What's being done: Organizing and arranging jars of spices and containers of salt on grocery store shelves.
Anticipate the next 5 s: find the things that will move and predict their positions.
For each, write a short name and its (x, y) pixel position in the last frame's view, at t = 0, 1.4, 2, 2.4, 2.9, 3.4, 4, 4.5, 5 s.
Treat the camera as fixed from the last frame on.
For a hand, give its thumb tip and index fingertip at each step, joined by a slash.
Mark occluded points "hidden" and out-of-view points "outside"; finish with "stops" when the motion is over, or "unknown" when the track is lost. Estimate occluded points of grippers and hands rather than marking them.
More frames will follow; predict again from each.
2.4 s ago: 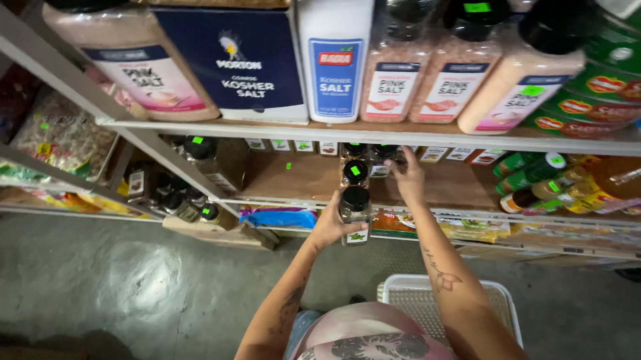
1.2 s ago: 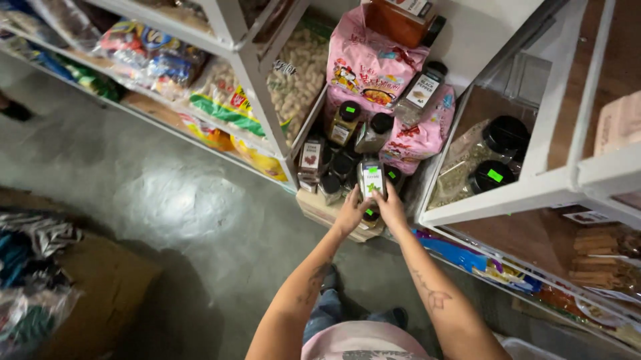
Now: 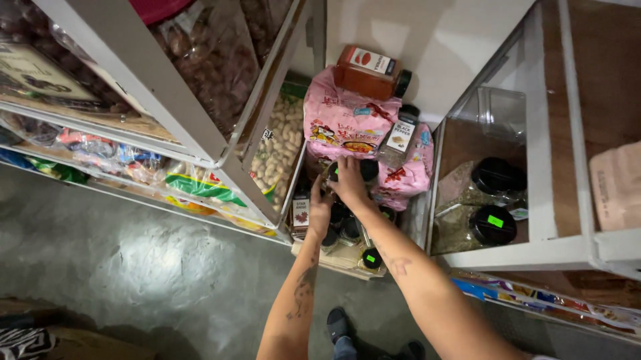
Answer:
yellow spice jar: (334, 176) outside outside outside outside outside outside stops
left hand: (332, 195)/(320, 176) outside outside outside/(637, 252) outside/(639, 259) (640, 275)/(627, 259) outside (629, 243)/(619, 232) outside
right hand: (328, 182)/(338, 156) outside outside outside outside outside outside (622, 256)/(640, 242) outside

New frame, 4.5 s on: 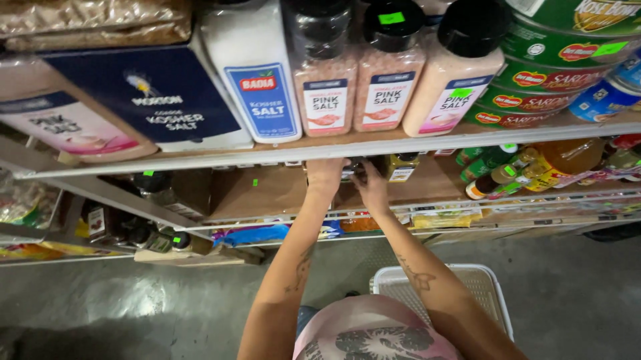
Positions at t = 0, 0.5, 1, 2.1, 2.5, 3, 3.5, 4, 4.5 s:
star anise jar: (98, 222) (98, 222) (98, 222) (80, 251) (156, 284) (259, 231) (287, 186) (294, 186) (295, 185)
left hand: (347, 162)/(338, 155) (315, 206)/(307, 201) (141, 254)/(144, 261) (89, 265)/(87, 262) (163, 295)/(164, 265) (264, 249)/(251, 205) (290, 202)/(277, 174) (291, 195)/(283, 179) (293, 189)/(287, 173)
right hand: (351, 175)/(361, 158) (343, 198)/(342, 186) (158, 283)/(145, 266) (102, 273)/(116, 236) (167, 308)/(180, 254) (269, 247)/(272, 210) (283, 222)/(306, 196) (287, 214)/(306, 190) (289, 212)/(304, 186)

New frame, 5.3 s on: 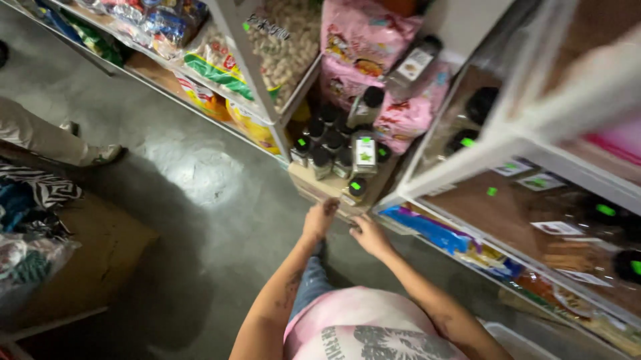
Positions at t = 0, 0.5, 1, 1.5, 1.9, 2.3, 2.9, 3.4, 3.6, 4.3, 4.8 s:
thyme jar with green sticker on label: (365, 152) (362, 151) (328, 180) (330, 138) (352, 150) (380, 147) (378, 142) stops
brown spice jar with green sticker on lid: (301, 150) (301, 150) (301, 150) (301, 150) (301, 150) (301, 150) (301, 150) (300, 144) (301, 147) (321, 142) (388, 238)
green herb jar with plain black lid: (320, 163) hidden hidden hidden hidden (328, 161) (331, 178) (332, 174) (331, 176) (324, 167) (319, 161)
left hand: (335, 207)/(336, 202) (325, 164)/(328, 157) (331, 188)/(314, 181) (330, 151)/(315, 132) (346, 158)/(342, 143) (329, 167)/(328, 147) (335, 186)/(327, 160) (310, 170)/(315, 141) (307, 159)/(311, 146) (327, 135)/(320, 106) (391, 253)/(403, 223)
right hand: (352, 231)/(350, 216) (346, 164)/(374, 145) (318, 203)/(339, 172) (326, 167)/(337, 135) (346, 170)/(361, 144) (377, 171)/(390, 142) (326, 196)/(335, 159) (326, 183)/(342, 154) (327, 183)/(339, 157) (328, 171)/(338, 153) (356, 249)/(373, 216)

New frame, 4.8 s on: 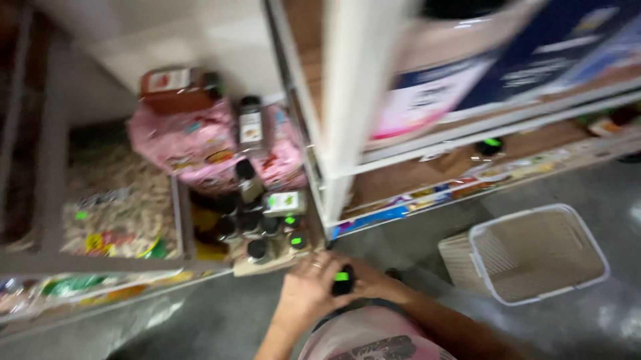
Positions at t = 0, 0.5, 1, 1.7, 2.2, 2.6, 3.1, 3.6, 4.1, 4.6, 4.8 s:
brown spice jar with green sticker on lid: (342, 280) (450, 188) (443, 162) (441, 157) (437, 158) (447, 154) stops
green herb jar with plain black lid: (258, 251) (258, 251) (258, 251) (258, 251) (258, 251) (258, 251) (258, 251) (264, 249) (267, 258) (279, 258) (285, 271)
left hand: (354, 289)/(339, 260) (453, 211)/(444, 162) (438, 180)/(407, 155) (441, 180)/(408, 151) (434, 183)/(406, 152) (407, 209)/(387, 183) (272, 266)/(256, 259) (262, 270)/(239, 249) (250, 262)/(258, 253) (276, 254)/(262, 243) (274, 260)/(272, 253)
right hand: (339, 298)/(328, 260) (445, 201)/(460, 171) (446, 190)/(465, 162) (468, 180)/(488, 155) (468, 181)/(490, 155) (427, 217)/(428, 209) (308, 268)/(293, 255) (261, 258)/(250, 235) (247, 237)/(251, 231) (252, 232)/(276, 231) (261, 241)/(284, 238)

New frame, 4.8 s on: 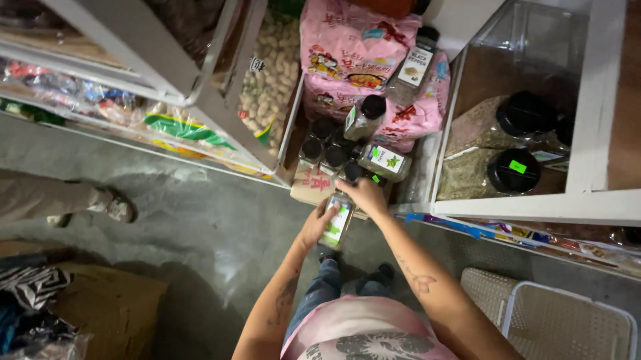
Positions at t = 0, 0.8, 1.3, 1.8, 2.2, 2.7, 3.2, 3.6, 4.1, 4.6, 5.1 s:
brown spice jar with green sticker on lid: (596, 210) (596, 210) (596, 210) (596, 210) (596, 210) (596, 210) (596, 210) (596, 210) (578, 203) (567, 200) (564, 200)
green herb jar with plain black lid: (337, 219) (401, 241) (538, 263) outside (637, 231) (622, 219) (632, 218) outside outside outside outside
left hand: (337, 206)/(332, 197) (405, 248)/(394, 212) (547, 288)/(545, 232) outside (635, 279)/outside (604, 254)/(598, 235) (595, 244)/(596, 234) (579, 237)/(579, 231) (569, 223)/(553, 193) (555, 222)/(540, 186) (540, 220)/(536, 171)
right hand: (336, 182)/(353, 191) (412, 255)/(411, 219) (516, 288)/(553, 248) outside (629, 249)/outside (613, 238)/outside (615, 236)/outside (637, 249)/outside (604, 236)/outside (604, 234)/outside (618, 243)/outside

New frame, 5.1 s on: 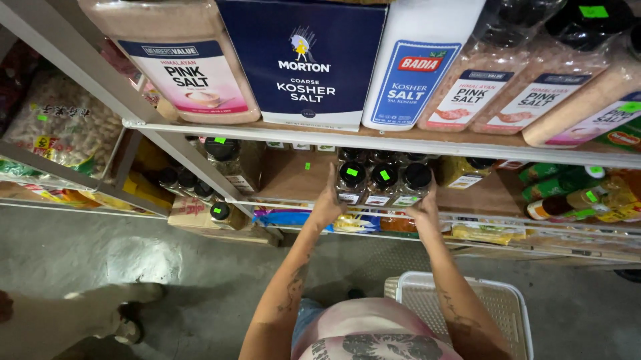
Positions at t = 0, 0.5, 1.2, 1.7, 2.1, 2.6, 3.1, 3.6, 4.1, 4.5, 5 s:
large red paprika jar: hidden hidden hidden hidden (129, 38) (129, 38) (122, 39) (136, 125) (127, 147) (132, 161) (131, 246)
large black pepper jar: hidden hidden hidden hidden (192, 93) (192, 93) (192, 93) (205, 97) (217, 100) (180, 139) (176, 210)
left hand: (345, 204)/(327, 162) (335, 196)/(326, 151) (370, 158)/(381, 135) (321, 195)/(322, 189) (122, 171)/(127, 169) (118, 90)/(105, 78) (112, 55)/(72, 29) (122, 129)/(142, 115) (121, 148)/(128, 132) (117, 166)/(139, 150) (121, 271)/(135, 256)
right hand: (407, 210)/(428, 170) (431, 201)/(453, 169) (412, 187)/(402, 167) (338, 219)/(330, 212) (194, 246)/(175, 220) (163, 103)/(179, 86) (129, 32)/(154, 18) (144, 58)/(147, 49) (207, 107)/(235, 82) (172, 162)/(208, 128) (166, 248)/(200, 198)

